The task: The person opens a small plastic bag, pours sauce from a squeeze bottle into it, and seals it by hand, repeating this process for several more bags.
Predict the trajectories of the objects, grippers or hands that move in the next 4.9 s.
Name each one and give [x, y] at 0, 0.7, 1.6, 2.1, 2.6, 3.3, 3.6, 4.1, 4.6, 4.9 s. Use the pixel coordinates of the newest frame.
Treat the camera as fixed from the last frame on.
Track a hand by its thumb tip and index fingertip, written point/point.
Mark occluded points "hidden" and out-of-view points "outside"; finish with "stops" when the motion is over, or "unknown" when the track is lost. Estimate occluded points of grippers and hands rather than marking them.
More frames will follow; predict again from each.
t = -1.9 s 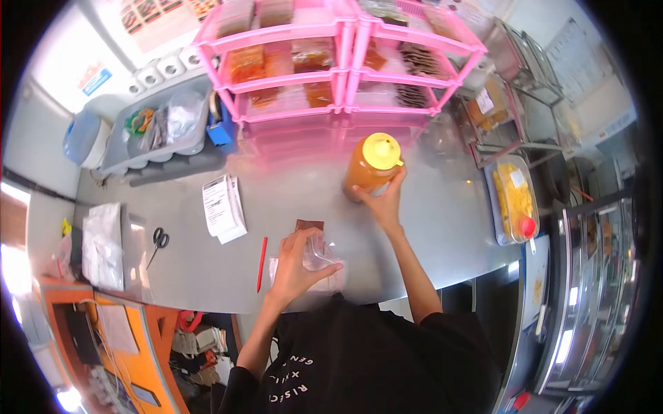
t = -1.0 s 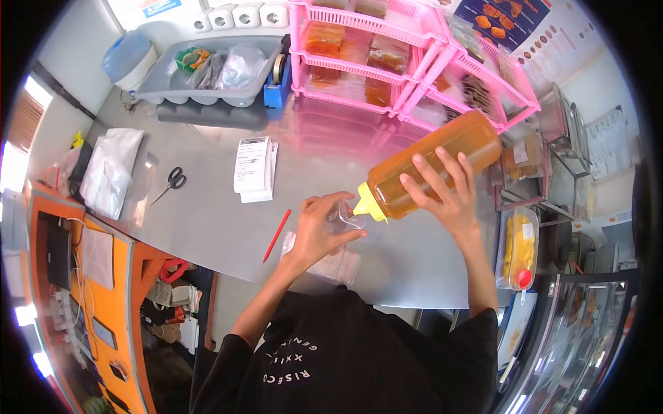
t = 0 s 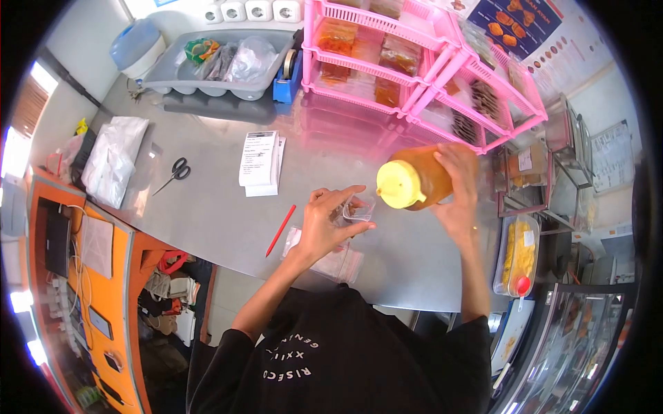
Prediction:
small clear zip bag: [354, 211] [362, 203] [369, 217] [362, 209] [354, 208] stops
small clear zip bag: hidden hidden hidden hidden hidden hidden [351, 260] [365, 240] [355, 231] [382, 230]
left hand: [372, 228]/[364, 190] [384, 217]/[371, 178] [369, 208]/[369, 212] [364, 204]/[365, 200] [341, 201]/[343, 193] [345, 238]/[340, 230] [353, 259]/[354, 245] [369, 247]/[366, 228] [352, 224]/[353, 205] [371, 241]/[367, 232]
right hand: [425, 188]/[438, 155] [386, 226]/[419, 214] [378, 215]/[379, 211] [381, 212]/[384, 206] [372, 207]/[374, 203] [364, 274]/[356, 264] [371, 270]/[369, 264] [379, 249]/[385, 238] [373, 241]/[372, 240] [369, 238]/[372, 240]

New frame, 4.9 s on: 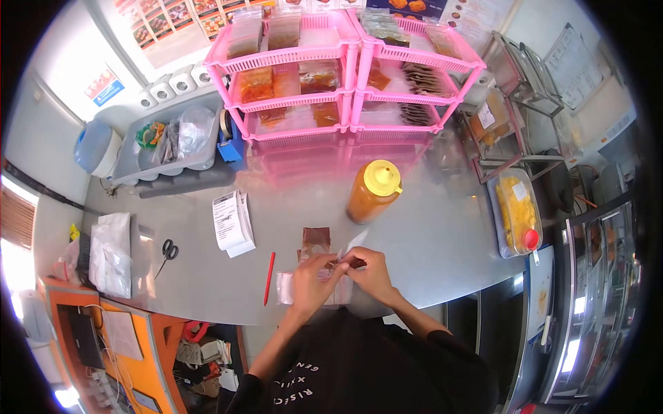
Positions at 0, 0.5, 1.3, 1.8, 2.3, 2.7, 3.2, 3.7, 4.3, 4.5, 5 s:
sauce squeeze bottle with yellow cap: [374, 190] [374, 190] [374, 190] [371, 188] [374, 184] [379, 175] [393, 165] [369, 193] stops
small clear zip bag: [349, 252] [340, 269] [342, 270] [333, 260] [314, 250] [314, 247] [316, 245] [314, 242] [318, 241] [331, 237] [340, 238]
left hand: [341, 266]/[336, 259] [336, 269]/[328, 272] [352, 282]/[334, 248] [347, 275]/[323, 242] [328, 264]/[304, 233] [331, 260]/[310, 233] [334, 259]/[313, 229] [332, 257]/[312, 227] [337, 249]/[317, 226] [347, 247]/[325, 222] [329, 237]/[326, 221]
right hand: [339, 263]/[344, 264] [341, 266]/[346, 265] [349, 262]/[355, 259] [350, 209]/[385, 178] [377, 191]/[359, 184] [374, 191]/[352, 193] [386, 180]/[367, 180] [378, 204]/[375, 166] [368, 214]/[407, 196] [340, 260]/[352, 240] [354, 235]/[356, 230]

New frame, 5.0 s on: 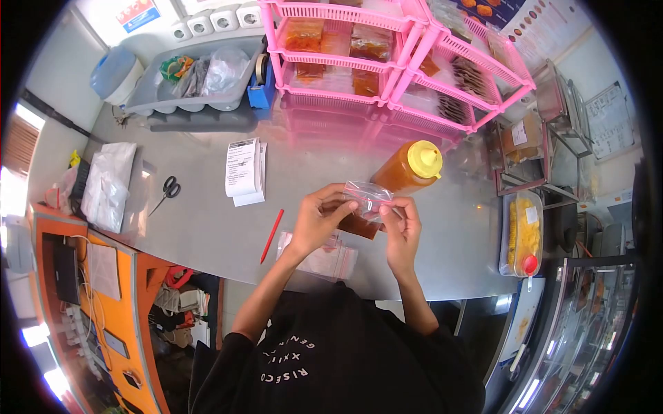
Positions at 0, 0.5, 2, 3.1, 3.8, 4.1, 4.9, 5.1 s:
small clear zip bag: [364, 209] [359, 220] [323, 190] stops
small clear zip bag: hidden hidden hidden [337, 252] [347, 251] [347, 254] [360, 234] [357, 233]
left hand: [356, 205]/[355, 188] [358, 216]/[359, 208] [310, 238]/[309, 230] [351, 252]/[350, 235] [350, 240]/[348, 239] [344, 245]/[335, 244] [366, 252]/[356, 212] [367, 251]/[353, 210]
right hand: [381, 209]/[385, 205] [365, 220]/[368, 218] [357, 266]/[349, 261] [392, 243]/[392, 237] [354, 243]/[357, 244] [363, 242]/[369, 239] [393, 212]/[409, 202] [390, 188]/[436, 173]

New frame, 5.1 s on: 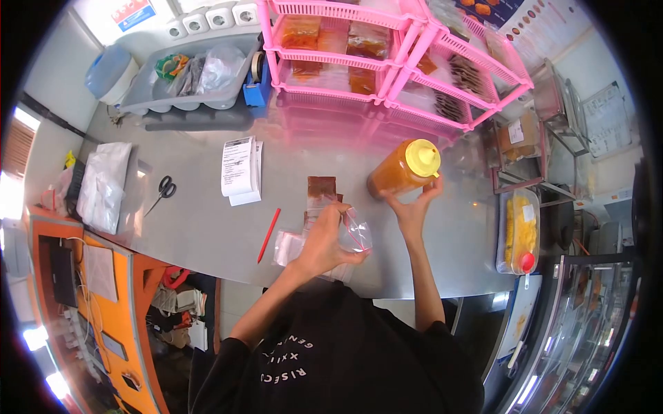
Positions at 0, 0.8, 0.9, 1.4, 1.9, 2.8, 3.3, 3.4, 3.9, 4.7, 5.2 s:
sauce squeeze bottle with yellow cap: [403, 170] [408, 152] [410, 148] [427, 129] [406, 153] [409, 161] stops
small clear zip bag: [354, 232] [320, 218] [320, 216] [315, 215] [314, 212] [314, 213] [329, 223] [327, 224] [324, 223] [334, 204] [319, 192]
left hand: [365, 250]/[350, 209] [348, 230]/[328, 190] [348, 229]/[328, 190] [346, 227]/[329, 188] [350, 227]/[334, 189] [349, 220]/[328, 185] [336, 219]/[332, 194] [331, 217]/[331, 200] [334, 218]/[334, 214] [332, 197]/[332, 189] [303, 205]/[299, 198]
right hand: [388, 186]/[434, 171] [406, 163]/[390, 158] [405, 162]/[387, 158] [423, 145]/[405, 141] [416, 156]/[415, 134] [364, 211]/[384, 194] [365, 208]/[363, 205] [364, 211]/[364, 207] [346, 214]/[348, 216] [353, 195]/[359, 193] [344, 211]/[342, 205]

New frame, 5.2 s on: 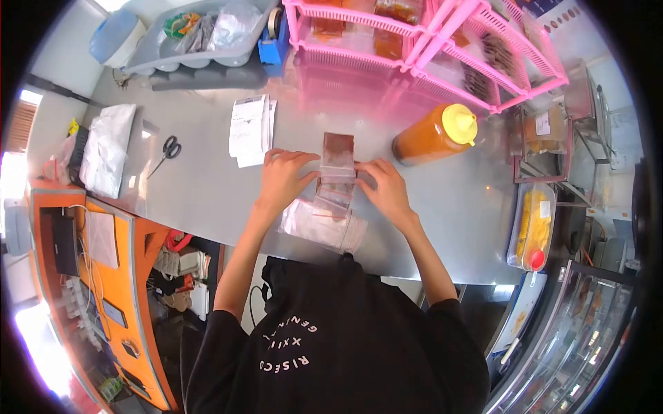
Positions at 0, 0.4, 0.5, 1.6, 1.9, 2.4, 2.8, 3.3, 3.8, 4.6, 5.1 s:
sauce squeeze bottle with yellow cap: [435, 135] [435, 135] [435, 135] [435, 135] [435, 135] [435, 135] [435, 135] [435, 135] [436, 135] [470, 122] [492, 113]
small clear zip bag: hidden hidden hidden [349, 197] [358, 199] [361, 216] [365, 204] [374, 208] [361, 195] [358, 176] [356, 175]
left hand: [318, 171]/[314, 163] [329, 213]/[328, 207] [337, 217]/[335, 210] [356, 200]/[354, 199] [362, 202]/[360, 192] [361, 209]/[354, 211] [355, 202]/[346, 200] [378, 225]/[369, 184] [378, 212]/[356, 174] [384, 201]/[360, 160] [386, 201]/[365, 158]
right hand: [361, 181]/[360, 174] [365, 241]/[355, 230] [367, 244]/[355, 233] [366, 212]/[369, 203] [364, 205]/[370, 198] [364, 209]/[368, 214] [383, 198]/[388, 199] [380, 205]/[385, 212] [409, 149]/[460, 140] [466, 127]/[463, 113] [468, 130]/[454, 125]

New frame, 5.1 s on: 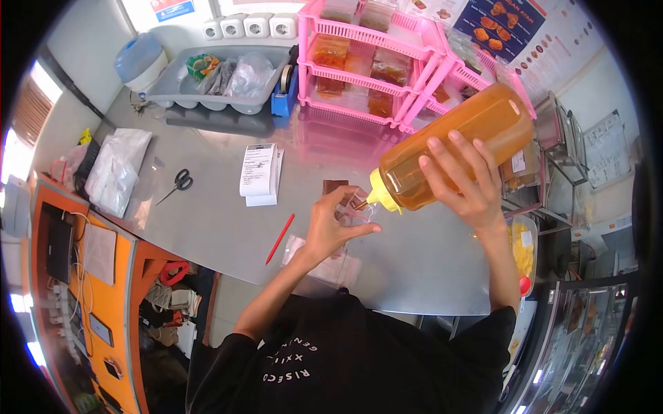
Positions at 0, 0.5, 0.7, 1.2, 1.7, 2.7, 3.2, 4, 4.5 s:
sauce squeeze bottle with yellow cap: [452, 149] [450, 156] [430, 170] [426, 187] stops
small clear zip bag: [355, 208] [357, 207] [358, 205] [357, 205] [374, 205] [379, 208] [364, 200] [339, 185] [338, 186]
left hand: [379, 228]/[362, 195] [381, 227]/[364, 193] [378, 225]/[360, 193] [379, 221]/[361, 195] [392, 217]/[377, 187] [380, 197]/[378, 196] [368, 195]/[367, 191] [330, 193]/[327, 190] [326, 251]/[324, 249]
right hand: [438, 165]/[427, 161] [448, 165]/[444, 147] [422, 188]/[450, 147] [414, 194]/[459, 192] [373, 218]/[384, 211] [385, 202]/[388, 201] [380, 199]/[383, 195] [356, 192]/[356, 188] [361, 274]/[352, 267]

